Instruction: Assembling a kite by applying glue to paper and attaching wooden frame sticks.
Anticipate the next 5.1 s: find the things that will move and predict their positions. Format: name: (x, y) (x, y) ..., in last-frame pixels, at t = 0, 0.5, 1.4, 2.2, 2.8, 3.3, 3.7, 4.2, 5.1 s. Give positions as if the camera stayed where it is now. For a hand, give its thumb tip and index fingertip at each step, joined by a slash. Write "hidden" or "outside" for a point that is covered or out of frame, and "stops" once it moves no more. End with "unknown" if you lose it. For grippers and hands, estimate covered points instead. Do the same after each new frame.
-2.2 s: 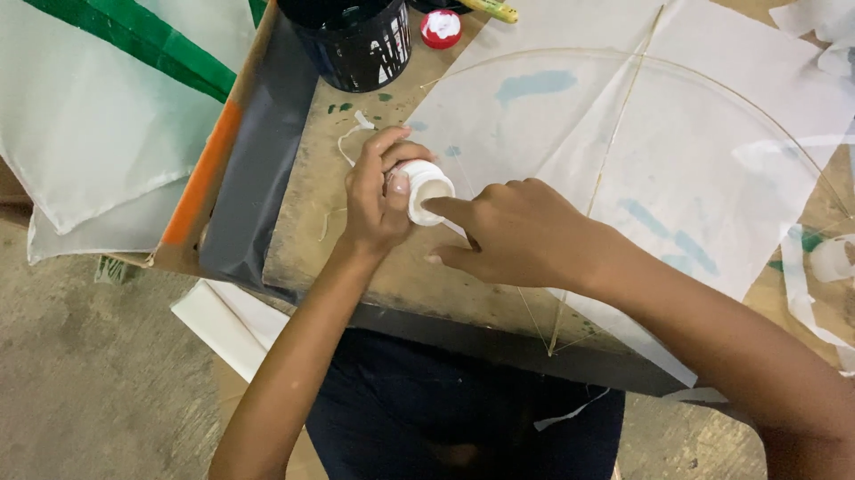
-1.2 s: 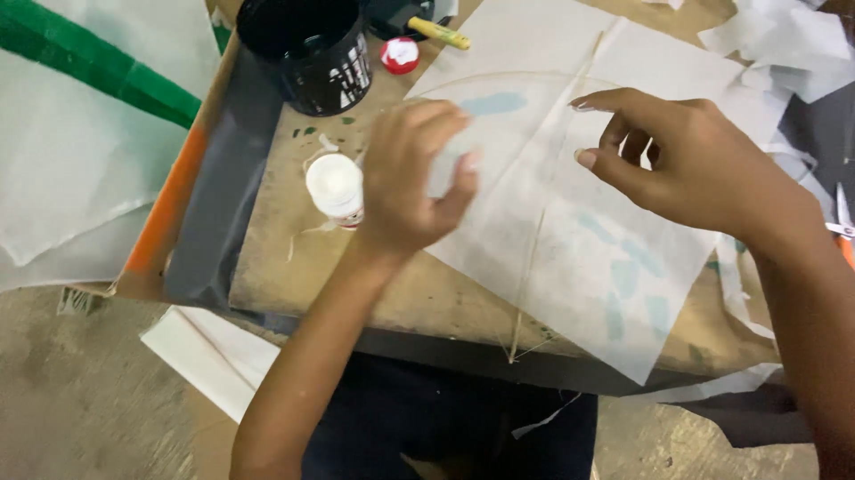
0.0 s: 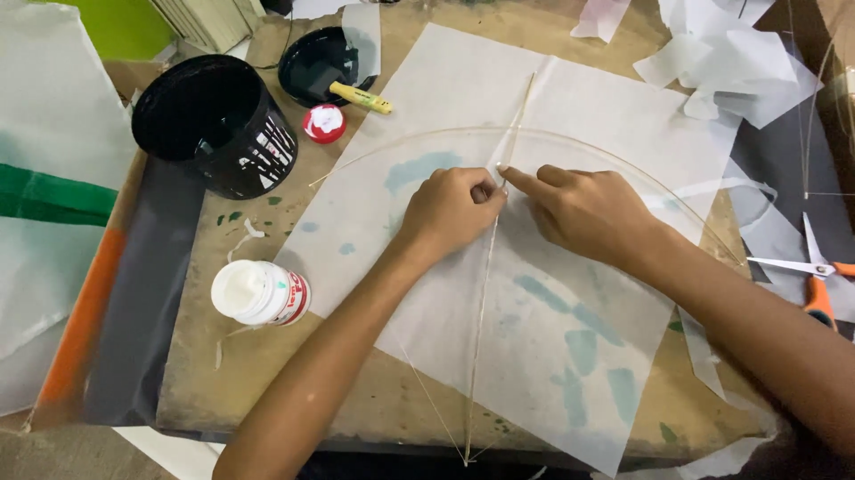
wooden stick kite frame with string: (486, 260) (485, 257) (493, 277) (495, 281) (509, 293) (507, 293) (510, 292) (511, 302) (508, 302)
left hand: (497, 199)/(494, 204) (493, 199)/(493, 209) (498, 221)/(494, 237) (498, 233)/(481, 248) (512, 262)/(482, 275) (499, 214)/(504, 231) (484, 204)/(490, 218) (481, 200)/(483, 216) (508, 219)/(502, 225)
right hand: (545, 199)/(509, 178) (538, 199)/(509, 183) (557, 171)/(522, 157) (539, 194)/(500, 181) (561, 180)/(514, 156) (543, 209)/(500, 192) (567, 255)/(502, 209) (571, 276)/(512, 242) (559, 203)/(519, 173)

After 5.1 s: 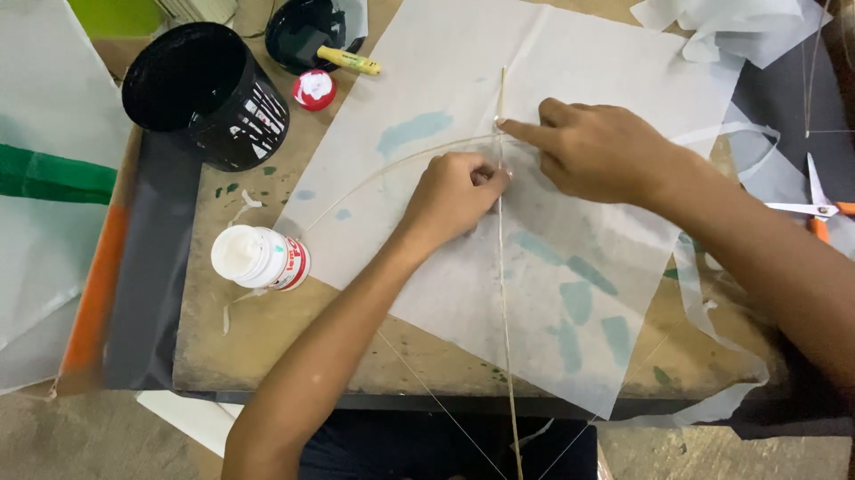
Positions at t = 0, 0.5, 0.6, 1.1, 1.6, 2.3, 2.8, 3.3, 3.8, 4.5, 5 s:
wooden stick kite frame with string: (502, 260) (498, 262) (485, 260) (462, 259) (455, 323) (519, 313) (536, 325) (455, 343) (454, 336) (459, 325) (466, 318)
left hand: (499, 177)/(495, 184) (515, 181)/(499, 206) (510, 182)/(501, 203) (492, 182)/(488, 197) (491, 257)/(475, 289) (535, 278)/(517, 303) (546, 301)/(532, 324) (469, 297)/(462, 323) (468, 262)/(470, 255) (467, 253)/(472, 225) (472, 256)/(473, 215)
right hand: (550, 156)/(509, 128) (522, 159)/(514, 112) (531, 158)/(526, 102) (537, 174)/(525, 112) (532, 244)/(515, 174) (575, 252)/(554, 169) (589, 241)/(575, 166) (512, 293)/(484, 220) (511, 273)/(481, 233) (497, 274)/(479, 215) (499, 231)/(490, 153)

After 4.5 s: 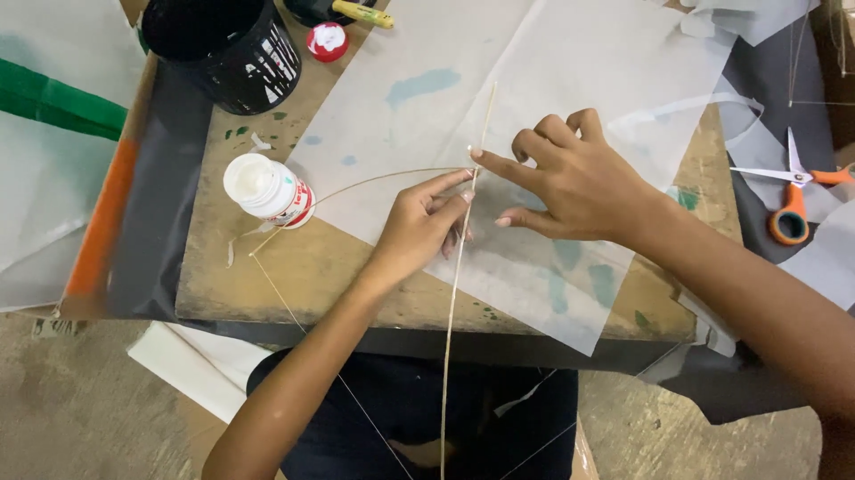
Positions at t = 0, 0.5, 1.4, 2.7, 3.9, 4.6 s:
left hand: (469, 195)/(475, 173) (474, 196)/(476, 164) (477, 200)/(481, 167) (482, 199)/(483, 166) (480, 198)/(486, 162) (453, 167)/(461, 138)
right hand: (497, 216)/(483, 161) (502, 169)/(497, 99) (520, 155)/(502, 106) (522, 155)/(502, 107) (520, 162)/(490, 122) (541, 135)/(513, 116)

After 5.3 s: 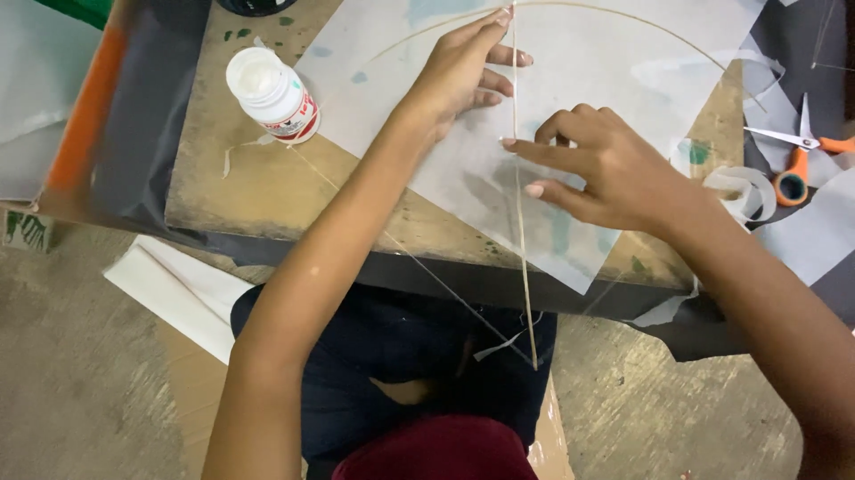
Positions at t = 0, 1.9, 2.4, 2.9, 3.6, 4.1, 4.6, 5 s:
wooden stick kite frame with string: (517, 153) hidden (548, 111) (526, 46) (595, 24) (581, 20) (544, 54) (549, 60)
right hand: (532, 188)/(507, 147) (677, 162)/(700, 111) (560, 173)/(606, 45) (550, 130)/(537, 52) (582, 77)/outside (575, 114)/(575, 84) (547, 138)/(551, 87) (550, 138)/(556, 88)

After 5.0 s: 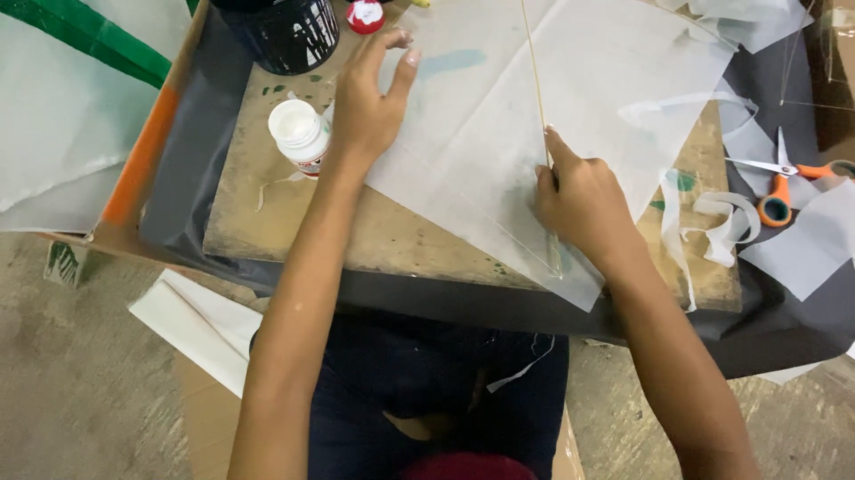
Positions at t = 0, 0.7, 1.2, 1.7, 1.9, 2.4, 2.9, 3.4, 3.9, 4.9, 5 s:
wooden stick kite frame with string: (541, 107) (546, 122) (550, 136) (546, 138) (542, 139) (541, 142) (542, 141) (539, 139) (535, 141) stops
left hand: (411, 52)/(410, 38) (339, 35)/(358, 35) (392, 58)/(399, 53) (337, 56)/(360, 59) (314, 57)/(352, 55) (322, 61)/(369, 71) (333, 63)/(375, 68) (341, 63)/(378, 72) (356, 67)/(384, 71) (367, 73)/(389, 83) (367, 74)/(390, 83)
right hand: (546, 172)/(549, 129) (557, 185)/(557, 139) (565, 194)/(560, 150) (556, 195)/(553, 157) (553, 194)/(549, 154) (553, 198)/(548, 157) (557, 196)/(548, 161) (555, 195)/(547, 162) (550, 198)/(543, 171) stops

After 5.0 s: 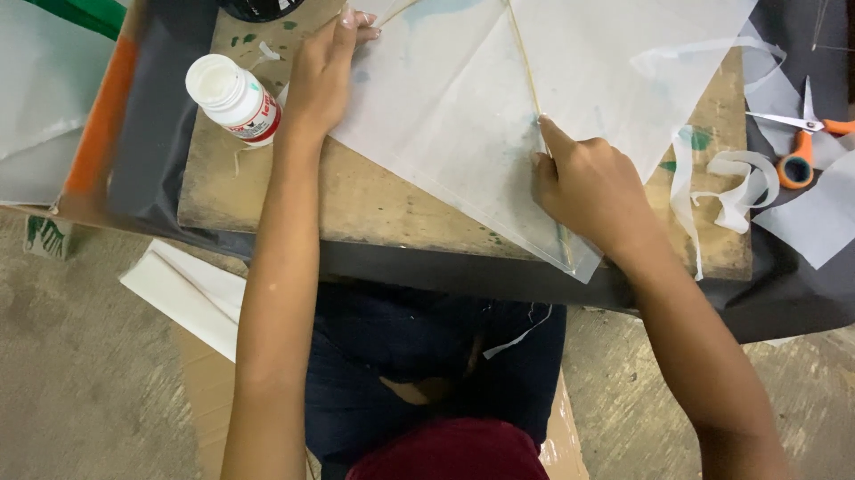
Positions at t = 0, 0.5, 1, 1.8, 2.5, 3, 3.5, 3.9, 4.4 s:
left hand: (346, 12)/(375, 26) (346, 13)/(375, 31) (350, 16)/(376, 32) (350, 15)/(375, 33) (351, 20)/(372, 37) (349, 22)/(373, 41) (406, 28)/(400, 20) (429, 39)/outside (436, 43)/(409, 4)
right hand: (549, 162)/(543, 125) (546, 162)/(543, 126) (545, 162)/(544, 126) (543, 157)/(544, 125) (532, 156)/(544, 121) (522, 163)/(544, 121) stops

